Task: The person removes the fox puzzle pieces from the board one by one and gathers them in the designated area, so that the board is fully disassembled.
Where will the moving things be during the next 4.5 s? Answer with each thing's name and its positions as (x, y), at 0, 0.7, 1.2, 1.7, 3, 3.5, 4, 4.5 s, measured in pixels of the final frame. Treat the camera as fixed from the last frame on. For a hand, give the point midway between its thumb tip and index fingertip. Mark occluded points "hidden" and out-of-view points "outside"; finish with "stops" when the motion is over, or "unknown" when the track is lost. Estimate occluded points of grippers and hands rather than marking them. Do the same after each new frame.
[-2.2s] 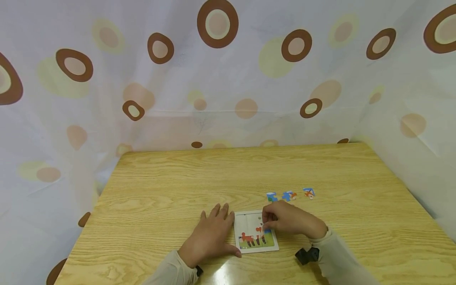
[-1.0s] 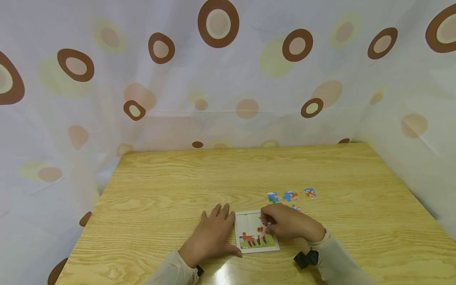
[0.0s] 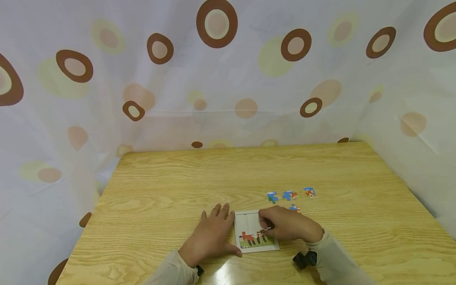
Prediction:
blue puzzle piece with orange and white fox chest: (266, 229) (266, 219) (283, 207) (303, 199) (311, 204) stops
right hand: (267, 227) (269, 217) (285, 204) (307, 195) (313, 195) (290, 198) (259, 209) (248, 228)

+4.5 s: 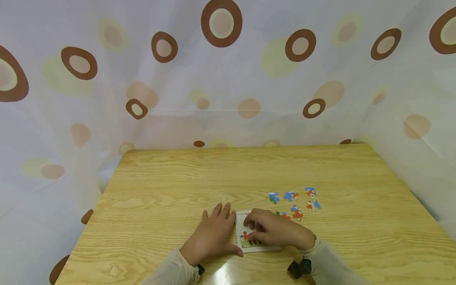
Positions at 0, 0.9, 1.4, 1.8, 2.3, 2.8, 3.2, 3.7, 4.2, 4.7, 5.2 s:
green corner puzzle piece with orange fox hind leg: (247, 240) (247, 239) (247, 240) (247, 240) (254, 237) (271, 228) (284, 227) (284, 229) (285, 235) (286, 238) (283, 242)
right hand: (250, 228) (247, 235) (249, 232) (249, 231) (256, 227) (272, 218) (282, 216) (285, 222) (285, 229) (286, 233) (275, 225)

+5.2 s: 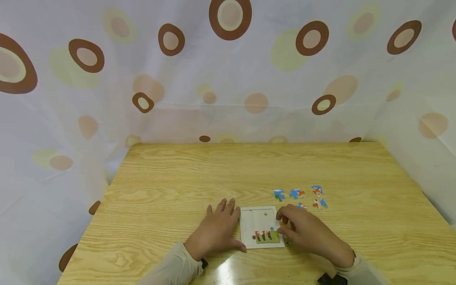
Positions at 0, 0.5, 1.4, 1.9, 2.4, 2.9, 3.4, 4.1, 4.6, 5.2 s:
green edge puzzle piece with dark fox legs: (261, 237) (261, 237) (258, 236) (259, 236) (261, 236) (261, 235) (265, 228) (296, 223) (301, 230) (304, 233)
right hand: (280, 223) (262, 228) (260, 236) (261, 234) (262, 236) (262, 233) (266, 228) (296, 219) (304, 222) (309, 228)

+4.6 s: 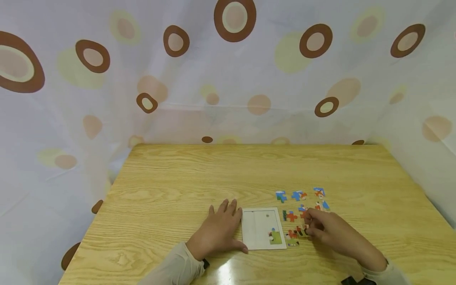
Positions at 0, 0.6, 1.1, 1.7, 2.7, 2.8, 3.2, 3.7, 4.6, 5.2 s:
right hand: (306, 224) (311, 230) (313, 230) (313, 233) (294, 220) (287, 218) (270, 227) (274, 233) (274, 232) (273, 228)

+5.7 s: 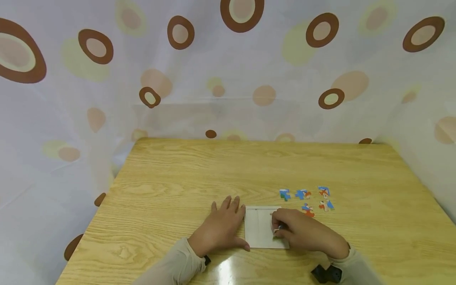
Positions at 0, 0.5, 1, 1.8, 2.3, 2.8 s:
green corner puzzle piece with blue tab: (279, 230) (312, 219) (334, 219) (335, 230) (329, 233) (328, 233)
right hand: (279, 229) (309, 219) (328, 217) (332, 224) (325, 222) (322, 220)

